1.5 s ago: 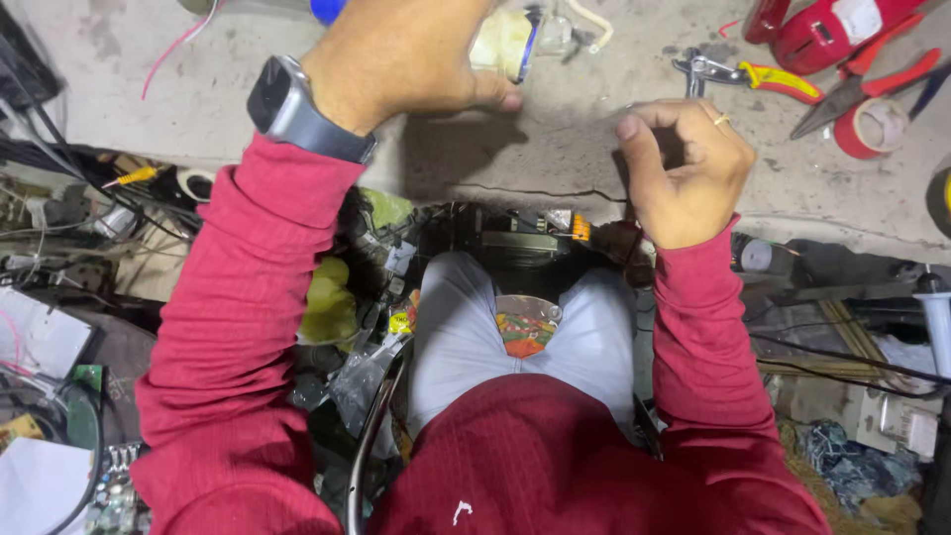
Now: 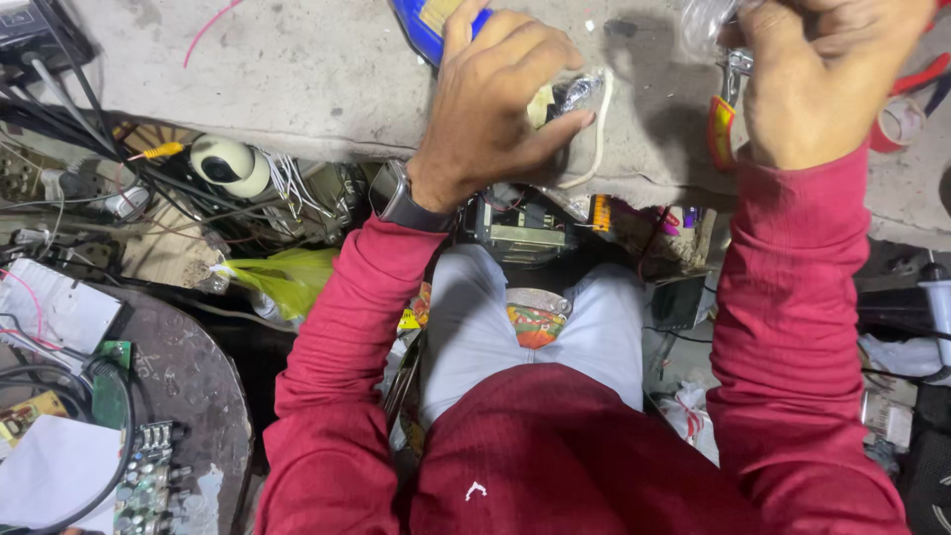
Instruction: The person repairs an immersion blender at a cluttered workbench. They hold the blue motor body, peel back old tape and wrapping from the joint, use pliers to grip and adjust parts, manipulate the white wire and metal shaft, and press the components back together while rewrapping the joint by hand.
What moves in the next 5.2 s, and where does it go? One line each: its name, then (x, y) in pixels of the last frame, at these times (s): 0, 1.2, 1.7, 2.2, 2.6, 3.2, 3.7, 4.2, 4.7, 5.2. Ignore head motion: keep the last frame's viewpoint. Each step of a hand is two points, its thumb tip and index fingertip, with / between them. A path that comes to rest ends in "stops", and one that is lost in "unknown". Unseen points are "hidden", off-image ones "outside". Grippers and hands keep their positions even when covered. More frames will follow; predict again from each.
blue and cream immersion blender: (453, 27) (511, 52) (475, 82) (451, 56) (456, 60) (494, 79) (519, 71) (519, 71) (519, 71) (525, 57)
crumpled clear plastic wrapping: (707, 25) hidden hidden (630, 65) stops
left hand: (580, 119)/(570, 62) (544, 9)/(532, 3) unknown
right hand: (762, 15)/(755, 6) (512, 136)/(563, 67) (519, 144)/(530, 101) (606, 111)/(592, 27) (544, 124)/(543, 92) (634, 90)/(627, 70) (504, 261)/(497, 254) (505, 285)/(497, 241) (604, 137)/(633, 77) (583, 127)/(586, 79)

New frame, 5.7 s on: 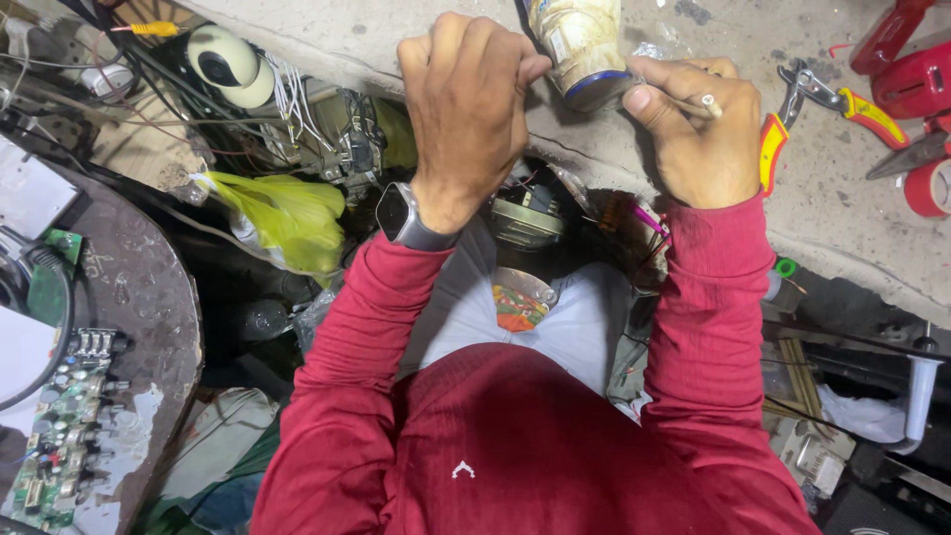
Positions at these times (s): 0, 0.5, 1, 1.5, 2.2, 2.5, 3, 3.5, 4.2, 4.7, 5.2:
blue and cream immersion blender: (574, 33) (576, 23) (576, 15) (559, 4) outside outside stops
crumpled clear plastic wrapping: (654, 45) (654, 45) outside hidden hidden hidden (851, 20) hidden hidden hidden hidden
left hand: (547, 55)/(527, 56) (577, 67)/(552, 74) (575, 64)/(561, 64) (573, 93)/(558, 74) (379, 172)/(393, 167) (300, 243)/(300, 262) (275, 284)/(253, 275) (434, 282)/(422, 240) (502, 291)/(507, 250) (574, 273)/(579, 265) unknown
right hand: (628, 100)/(638, 61) (636, 98)/(645, 63) (585, 100)/(654, 23) (602, 81)/(641, 27) outside/(735, 43) (794, 1)/(787, 10) outside/(901, 4) (461, 263)/(460, 248) (524, 266)/(539, 247) (653, 263)/(656, 213) (635, 246)/(633, 242)

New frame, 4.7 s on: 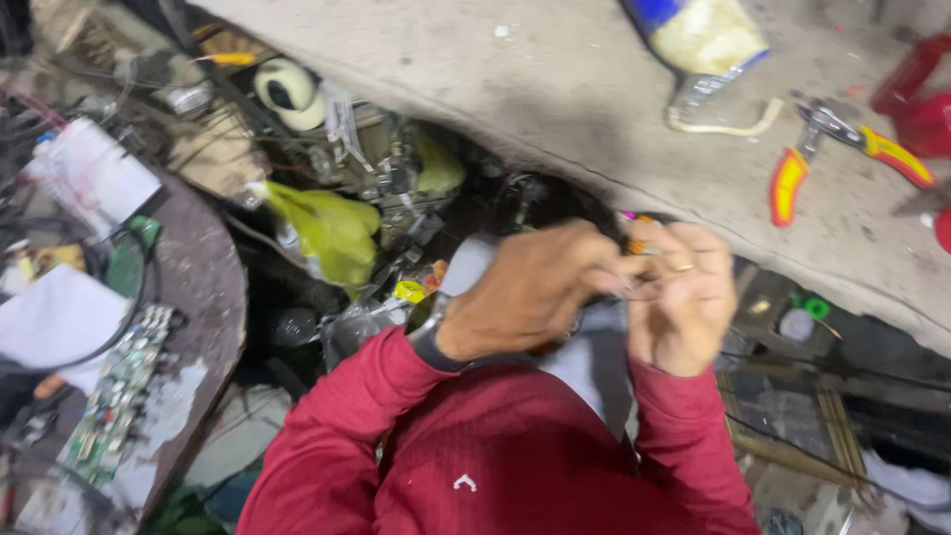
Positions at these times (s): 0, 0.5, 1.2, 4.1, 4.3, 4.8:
blue and cream immersion blender: (691, 24) (691, 24) (703, 69) (612, 33) (583, 23) (578, 25)
yellow and red wire cutters: (829, 141) (829, 141) (829, 141) (829, 141) (780, 183) (796, 140)
right hand: (670, 285)/(674, 238) (655, 272)/(653, 269) (736, 121)/(766, 80) (706, 261)/(840, 155) (730, 272)/(808, 170) (861, 175)/(736, 172)

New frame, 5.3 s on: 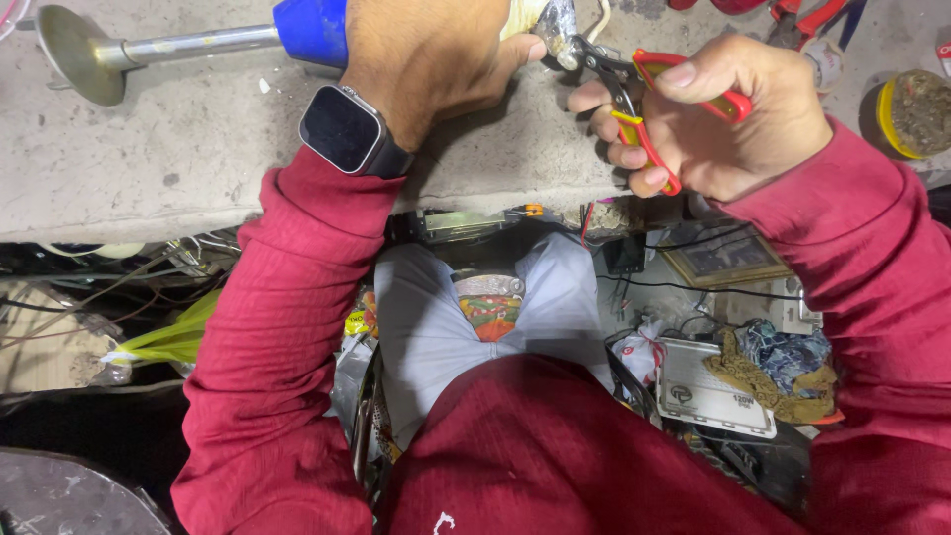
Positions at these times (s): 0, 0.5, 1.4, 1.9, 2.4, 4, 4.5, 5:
blue and cream immersion blender: (345, 30) (339, 24) (340, 33) (340, 38) (342, 37) (364, 12) stops
yellow and red wire cutters: (645, 92) (648, 109) (637, 111) (652, 106) (655, 101) (707, 40) stops
left hand: (532, 45)/(493, 22) (538, 56)/(485, 24) (521, 62)/(484, 28) (520, 60)/(476, 26) (521, 62)/(474, 35) (539, 56)/outside (530, 60)/outside (537, 61)/outside
right hand: (691, 77)/(585, 110) (668, 144)/(584, 105) (633, 137)/(581, 106) (654, 72)/(584, 115) (660, 68)/(592, 99) unknown

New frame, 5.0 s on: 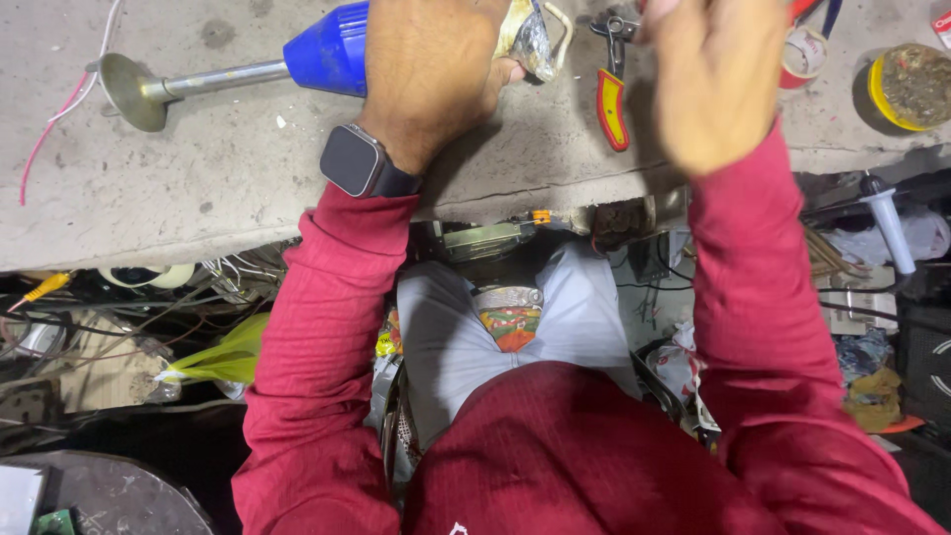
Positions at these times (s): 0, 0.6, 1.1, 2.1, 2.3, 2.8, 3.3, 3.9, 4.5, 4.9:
blue and cream immersion blender: (363, 48) (362, 48) (361, 46) (365, 60) (372, 75) (369, 71) (375, 74) (381, 76) (386, 86) (389, 86)
small knife with yellow handle: hidden (562, 82) (548, 28) (546, 32) (541, 17) (559, 55) (551, 34) (562, 48) (553, 31) (553, 25)
left hand: (524, 74)/(498, 21) (522, 74)/(499, 26) (520, 77)/(495, 14) (515, 68)/outside (513, 68)/outside (515, 66)/outside (505, 55)/outside (538, 85)/outside (540, 75)/outside (536, 71)/outside
right hand: (639, 52)/outside (580, 130)/(572, 75) (563, 87)/(559, 20) (558, 104)/(560, 28) (558, 66)/(549, 1) (583, 110)/(570, 50) (570, 94)/(561, 25) (592, 109)/(577, 42) (577, 102)/(567, 29) (571, 93)/(563, 18)

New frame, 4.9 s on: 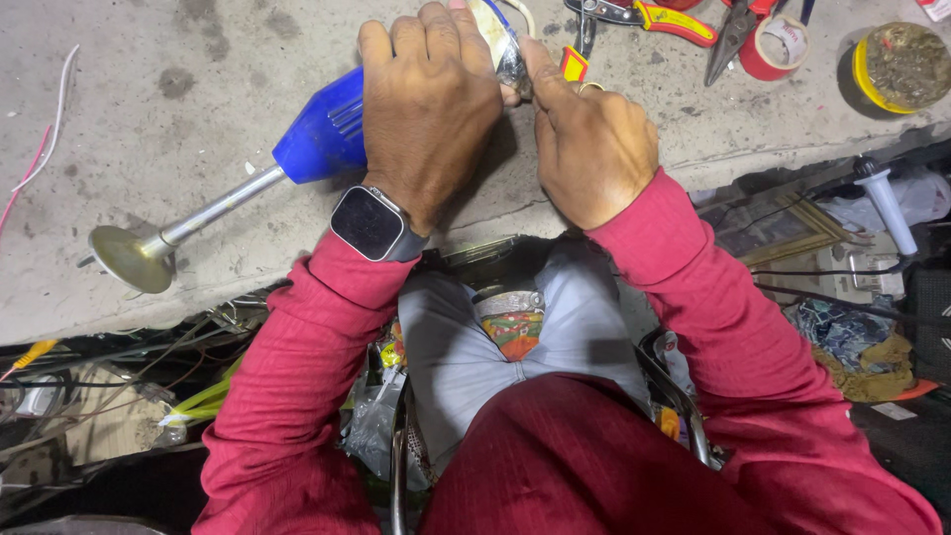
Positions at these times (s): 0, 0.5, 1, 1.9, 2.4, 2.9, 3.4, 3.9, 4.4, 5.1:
blue and cream immersion blender: (358, 119) (357, 119) (356, 115) (353, 116) (350, 121) (353, 116) (361, 109) (348, 109) (454, 68) (476, 60)
small knife with yellow handle: (520, 42) (520, 44) (527, 50) (533, 65) (560, 52) (601, 12) (639, 35) (680, 60) stops
left hand: (508, 87)/outside (495, 77)/(442, 6) (496, 77)/(442, 2) (500, 75)/(445, 4) (511, 90)/outside (505, 88)/(502, 8) (499, 43)/(507, 28) (476, 49)/(492, 28) (489, 49)/(486, 26) (490, 93)/(499, 21)
right hand: (546, 108)/(529, 33) (534, 92)/(522, 30) (533, 81)/(526, 39) (544, 91)/(535, 65) (548, 67)/(548, 50) (569, 2)/outside (531, 77)/(532, 56) (525, 85)/(527, 45) (538, 86)/(539, 64) (519, 98)/(520, 45)

